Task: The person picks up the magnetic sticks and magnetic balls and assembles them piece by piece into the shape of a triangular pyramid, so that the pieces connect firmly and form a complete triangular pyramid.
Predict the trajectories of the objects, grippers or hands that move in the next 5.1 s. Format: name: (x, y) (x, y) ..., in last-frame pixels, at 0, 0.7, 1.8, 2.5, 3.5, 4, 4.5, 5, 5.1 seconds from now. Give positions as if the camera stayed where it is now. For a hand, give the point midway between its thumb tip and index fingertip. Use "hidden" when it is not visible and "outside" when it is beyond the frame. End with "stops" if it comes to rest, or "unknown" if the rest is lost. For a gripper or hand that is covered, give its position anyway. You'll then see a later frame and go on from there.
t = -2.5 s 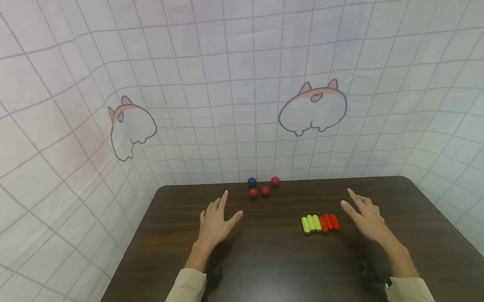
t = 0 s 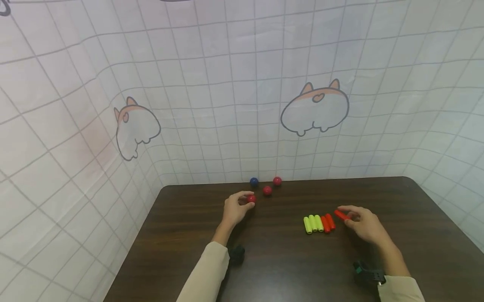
red magnetic ball: (252, 199) (249, 211) (256, 217) (257, 217) (253, 222) (242, 220) (235, 220) stops
red magnetic stick: (343, 216) (316, 214) (273, 220) (271, 218) (266, 221) (254, 219) (248, 218) stops
left hand: (253, 196) (251, 208) (257, 215) (257, 215) (256, 220) (245, 217) (239, 218) stops
right hand: (337, 213) (312, 211) (272, 218) (272, 217) (272, 217) (281, 211) (280, 206) (269, 189) (267, 188)

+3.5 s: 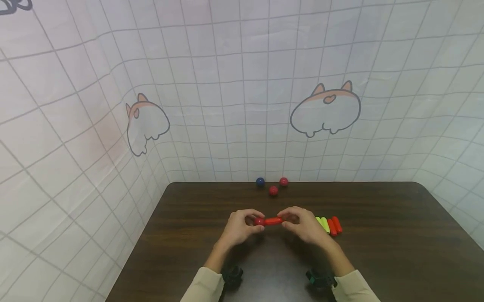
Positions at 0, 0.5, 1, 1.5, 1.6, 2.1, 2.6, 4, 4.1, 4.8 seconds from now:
red magnetic ball: (259, 221) (248, 219) (241, 219) (240, 220) (239, 220) (240, 220) (240, 220) (240, 220) (240, 220) (243, 221)
red magnetic ball: (273, 191) (273, 191) (273, 191) (273, 191) (273, 191) (274, 192) (276, 199) (274, 215) (272, 216) (269, 217)
red magnetic stick: (273, 221) (261, 219) (254, 218) (253, 219) (253, 219) (253, 219) (252, 218) (252, 219) (254, 219) (257, 220)
left hand: (262, 220) (251, 217) (245, 217) (244, 218) (244, 218) (244, 218) (244, 218) (244, 218) stops
right hand: (279, 217) (288, 212) (287, 207) (275, 190) (273, 189) (269, 191) (274, 198) (270, 213) (268, 214) (265, 216)

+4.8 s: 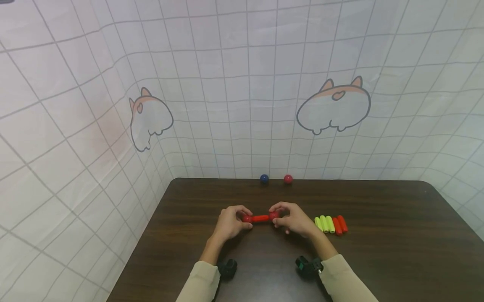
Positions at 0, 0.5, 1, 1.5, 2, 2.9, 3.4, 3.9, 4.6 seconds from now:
red magnetic ball: (247, 219) (248, 220) (250, 221) (251, 226) (252, 233) stops
red magnetic ball: (274, 216) (274, 215) (274, 214) (273, 213) (268, 213) (261, 211) stops
right hand: (269, 214) (271, 213) (272, 212) (271, 211) (267, 212) (301, 190) (332, 197) (337, 210) (341, 217)

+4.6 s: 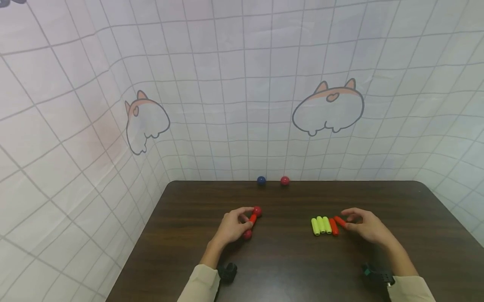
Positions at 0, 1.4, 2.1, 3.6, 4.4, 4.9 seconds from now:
red magnetic stick: (341, 222) (333, 212) (305, 215) (265, 220) stops
right hand: (337, 217) (328, 208) (301, 212) (264, 217) stops

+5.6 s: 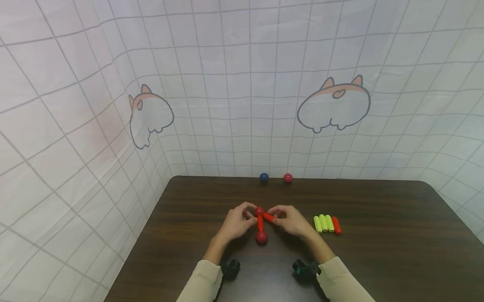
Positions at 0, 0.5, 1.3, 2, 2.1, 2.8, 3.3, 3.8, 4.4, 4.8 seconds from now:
red magnetic ball: (259, 211) (257, 216) (254, 217) (250, 215) stops
red magnetic ball: (287, 178) (287, 178) (287, 178) (287, 178) (287, 178) (287, 178) (288, 179) (291, 185) (293, 191) (291, 196)
right hand: (269, 214) (268, 217) (278, 206) (296, 193) (296, 192) (287, 177) (283, 179) (287, 185) (288, 190) (286, 195)

